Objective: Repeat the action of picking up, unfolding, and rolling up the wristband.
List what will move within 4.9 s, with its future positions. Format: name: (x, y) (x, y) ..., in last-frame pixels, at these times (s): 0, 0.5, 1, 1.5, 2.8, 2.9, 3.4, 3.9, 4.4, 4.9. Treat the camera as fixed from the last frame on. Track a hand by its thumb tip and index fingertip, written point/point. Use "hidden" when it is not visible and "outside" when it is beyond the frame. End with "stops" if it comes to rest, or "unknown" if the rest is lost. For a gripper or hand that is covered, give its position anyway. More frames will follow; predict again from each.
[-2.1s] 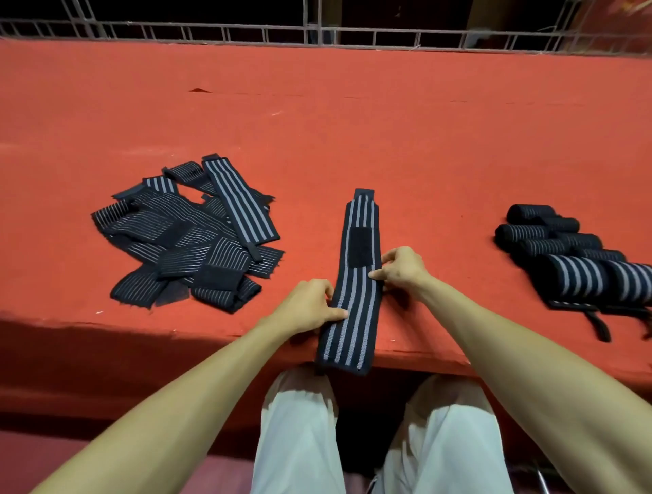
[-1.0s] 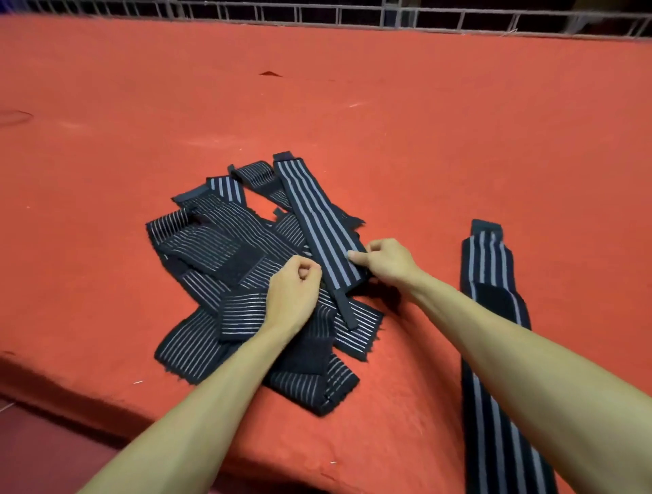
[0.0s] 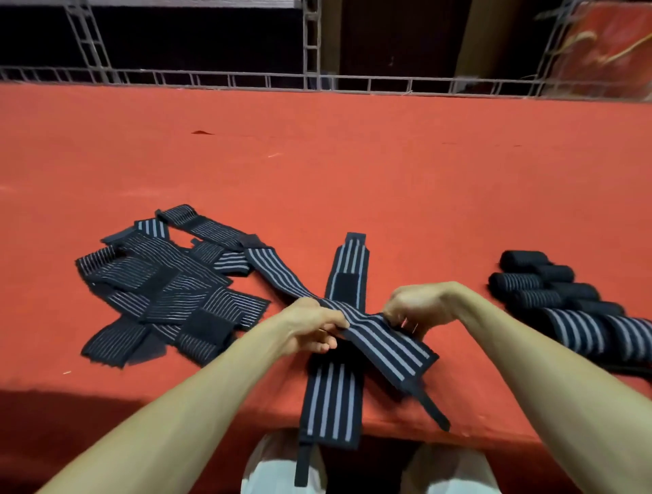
black wristband with wide grey stripes: (339, 346) (339, 346) (339, 346) (339, 346) (339, 346) (339, 346) (339, 346) (339, 346) (345, 338) (348, 335)
black wristband with wide grey stripes: (341, 316) (323, 325) (324, 331) (335, 294) (416, 341) (411, 346) (397, 344) (396, 349) (398, 346) (404, 345)
left hand: (347, 326)/(333, 324) (275, 293)/(275, 301) (229, 274)/(235, 278) (297, 272)/(291, 256) (419, 319)/(408, 337) (409, 321)/(407, 322) (391, 303)/(372, 312) (341, 313)/(346, 309) (328, 382)/(316, 379) (337, 376)/(319, 350)
right hand: (390, 326)/(389, 334) (338, 277)/(341, 288) (252, 286)/(275, 261) (307, 216)/(297, 200) (419, 234)/(418, 230) (412, 225)/(410, 231) (401, 250)/(401, 244) (411, 290)/(412, 291) (416, 354)/(427, 357) (427, 337)/(436, 346)

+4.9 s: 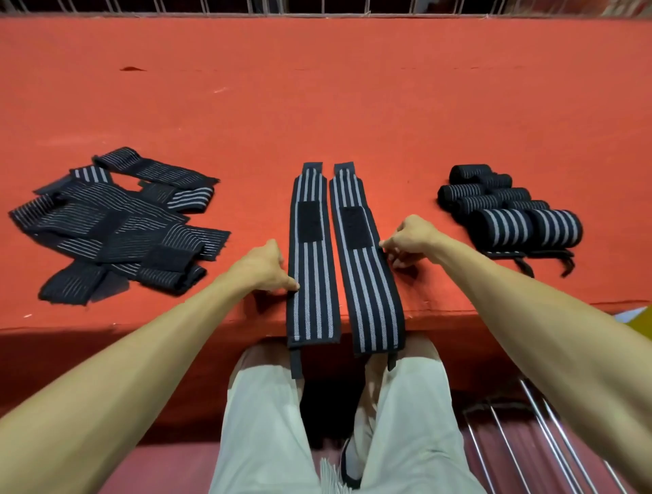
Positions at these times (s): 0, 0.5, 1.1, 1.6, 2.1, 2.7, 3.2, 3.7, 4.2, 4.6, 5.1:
black wristband with wide grey stripes: (312, 257) (311, 273) (311, 273) (311, 273) (311, 273) (302, 271) (298, 273) (298, 268) (299, 246) (311, 232) (344, 241)
black wristband with wide grey stripes: (364, 259) (363, 263) (361, 256) (358, 213) (328, 238) (326, 248) (319, 247) (319, 242) (311, 209) (334, 182) (351, 229)
left hand: (300, 286)/(282, 266) (299, 194)/(298, 194) (305, 186)/(297, 181) (354, 148)/(353, 156) (317, 177)/(321, 178) (298, 176)/(300, 174) (300, 175)/(300, 173) (298, 173)/(301, 171) (296, 111)/(314, 100) outside/(342, 14) (322, 58)/(336, 94)
right hand: (381, 245)/(389, 252) (368, 183)/(368, 190) (350, 166)/(356, 168) (352, 83)/(349, 93) (330, 142)/(332, 138) (316, 173)/(320, 171) (318, 175)/(323, 173) (316, 178)/(321, 172) (326, 108)/(319, 117) outside/(357, 15) (360, 60)/(354, 81)

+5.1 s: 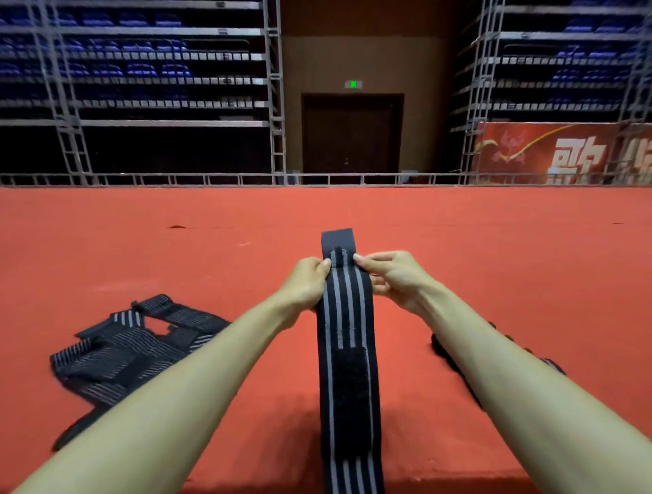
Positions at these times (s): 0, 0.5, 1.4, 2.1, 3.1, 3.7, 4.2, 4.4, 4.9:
black wristband with wide grey stripes: (346, 392) (344, 420) (346, 427) (344, 419) (342, 413) (343, 408) (341, 402) (340, 395) (343, 388)
black wristband with wide grey stripes: (350, 387) (345, 402) (343, 402) (341, 396) (339, 393) (340, 390) (337, 385) (336, 380) (339, 373)
left hand: (327, 257)/(338, 278) (327, 309)/(335, 312) (323, 334)/(333, 328) (328, 345)/(329, 326) (329, 337)/(322, 323) (338, 345)/(331, 328) (329, 334)/(324, 332) (328, 341)/(321, 321) (341, 342)/(331, 317)
right hand: (353, 259)/(350, 268) (344, 318)/(340, 318) (340, 334)/(339, 326) (339, 322)/(335, 334) (337, 333)/(336, 324) (338, 327)/(337, 332) (336, 336)/(337, 321) (336, 323)/(335, 325) (340, 324)/(340, 327)

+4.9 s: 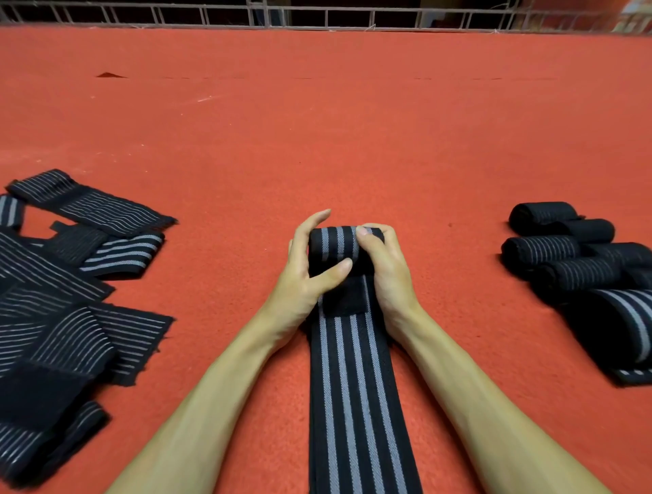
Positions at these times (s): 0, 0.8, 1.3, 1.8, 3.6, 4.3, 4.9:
black wristband with wide grey stripes: (349, 316) (343, 301) (348, 299) (341, 291) (343, 253) (470, 206) (485, 218)
black wristband with wide grey stripes: (349, 316) (343, 301) (348, 299) (341, 291) (343, 253) (470, 206) (485, 218)
left hand: (356, 263)/(335, 214) (336, 260)/(318, 221) (357, 262)/(328, 214) (336, 251)/(324, 241) (350, 261)/(332, 215) (486, 204)/(472, 201) (490, 210)/(456, 201)
right hand: (354, 229)/(352, 232) (366, 215)/(351, 225) (355, 234)/(359, 227) (344, 256)/(342, 224) (362, 258)/(366, 228) (552, 184)/(551, 179) (530, 193)/(529, 185)

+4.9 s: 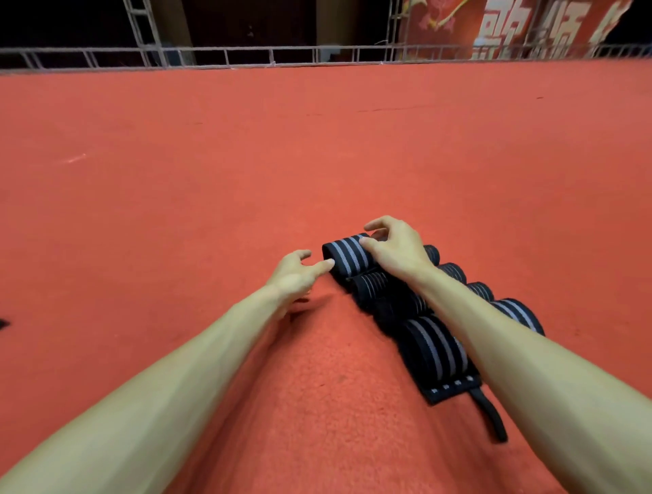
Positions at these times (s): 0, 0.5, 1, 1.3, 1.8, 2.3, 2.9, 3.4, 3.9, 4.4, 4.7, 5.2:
black wristband with thin pinstripes: outside outside outside outside outside (128, 475) outside (145, 493) outside (158, 471) (140, 465) hidden
left hand: (333, 258)/(312, 249) outside/(3, 433) outside outside outside (169, 471)/(190, 443) outside/(167, 483) (182, 444)/(197, 430) (181, 456)/(183, 421) (190, 459)/(156, 393) (173, 445)/(174, 433) unknown
right hand: (361, 238)/(363, 229) (116, 380)/(129, 362) outside outside outside (206, 447)/(222, 429) (216, 480)/(219, 456) (213, 467)/(205, 441) (210, 428)/(216, 432) (247, 356)/(243, 371) (234, 295)/(223, 313) unknown

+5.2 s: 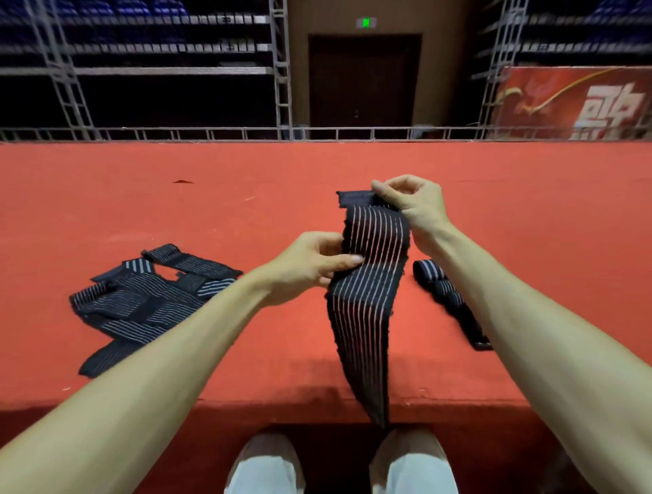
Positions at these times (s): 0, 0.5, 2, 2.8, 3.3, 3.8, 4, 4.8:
black wristband with thin pinstripes: (365, 295) (369, 341) (371, 358) stops
black wristband with thin pinstripes: (146, 309) (146, 309) (147, 309) (251, 326) (257, 344) (266, 342) (264, 342) (291, 317)
left hand: (359, 259)/(367, 255) (356, 315)/(363, 327) (189, 331)/(193, 320) (293, 324)/(295, 323) (214, 326)/(223, 325) (138, 346)/(151, 327) (137, 346)/(148, 327) (258, 318)/(255, 274)
right hand: (370, 185)/(380, 191) (371, 275)/(375, 273) (219, 325)/(236, 313) (329, 295)/(327, 297) (273, 309)/(271, 311) (175, 337)/(168, 339) (164, 342)/(178, 342) (270, 240)/(263, 228)

